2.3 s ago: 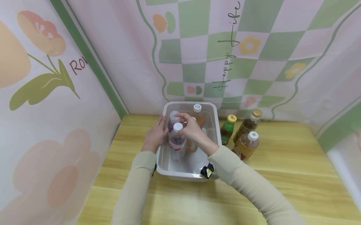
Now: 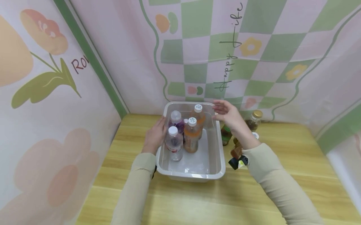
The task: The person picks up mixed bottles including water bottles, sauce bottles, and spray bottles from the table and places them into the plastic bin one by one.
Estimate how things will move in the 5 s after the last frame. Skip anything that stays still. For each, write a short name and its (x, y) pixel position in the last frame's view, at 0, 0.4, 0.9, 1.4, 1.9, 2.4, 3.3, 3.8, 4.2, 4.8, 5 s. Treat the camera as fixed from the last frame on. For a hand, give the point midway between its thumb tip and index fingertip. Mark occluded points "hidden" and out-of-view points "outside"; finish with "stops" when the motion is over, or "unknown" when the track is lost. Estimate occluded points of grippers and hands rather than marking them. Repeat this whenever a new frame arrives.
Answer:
dark tea bottle with gold cap: (251, 125) (251, 125) (251, 125) (251, 125) (248, 128) (249, 128) (254, 126) (272, 109) (275, 101) (241, 115) (225, 124)
right hand: (221, 109) (241, 104) (265, 104) (268, 110) (265, 112) (265, 112) (275, 108) (296, 87) (306, 74) (266, 84) (245, 93)

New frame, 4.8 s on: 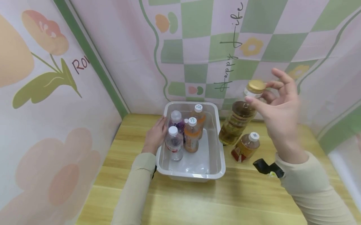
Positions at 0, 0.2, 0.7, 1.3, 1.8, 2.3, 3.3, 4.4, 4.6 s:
dark tea bottle with gold cap: (240, 117) (224, 125) (205, 138) (194, 149) (192, 148) stops
right hand: (266, 85) (245, 94) (214, 117) (201, 131) (198, 132) (196, 132) (219, 120) (243, 115) (242, 116)

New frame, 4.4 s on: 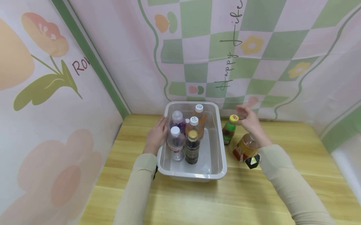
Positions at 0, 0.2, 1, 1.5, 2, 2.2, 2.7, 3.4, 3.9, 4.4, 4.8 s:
green sauce bottle with yellow cap: (229, 130) (229, 130) (228, 130) (229, 130) (235, 118) (238, 114) (229, 116) (211, 126) (210, 130) (209, 132) (208, 133)
right hand: (244, 114) (243, 115) (240, 115) (242, 115) (252, 98) (256, 93) (247, 93) (223, 103) (222, 111) (219, 115) (218, 118)

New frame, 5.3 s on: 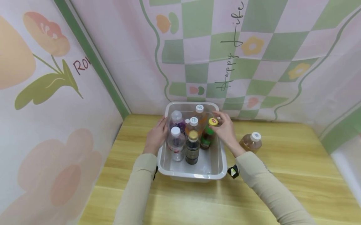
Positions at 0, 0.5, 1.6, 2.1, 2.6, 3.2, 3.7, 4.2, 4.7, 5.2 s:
amber iced tea bottle with red label and white cap: (249, 145) (249, 145) (249, 145) (249, 145) (249, 145) (249, 145) (247, 148) (246, 142) (248, 133) (244, 131)
right hand: (219, 119) (219, 120) (218, 122) (224, 121) (247, 119) (257, 131) (260, 132) (263, 123) (267, 108) (261, 98)

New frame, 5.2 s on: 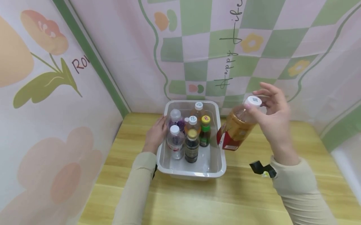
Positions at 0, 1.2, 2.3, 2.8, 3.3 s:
amber iced tea bottle with red label and white cap: (237, 126) (211, 141) (205, 157) (205, 158) hidden
right hand: (260, 96) (221, 118) (213, 140) (212, 142) unknown

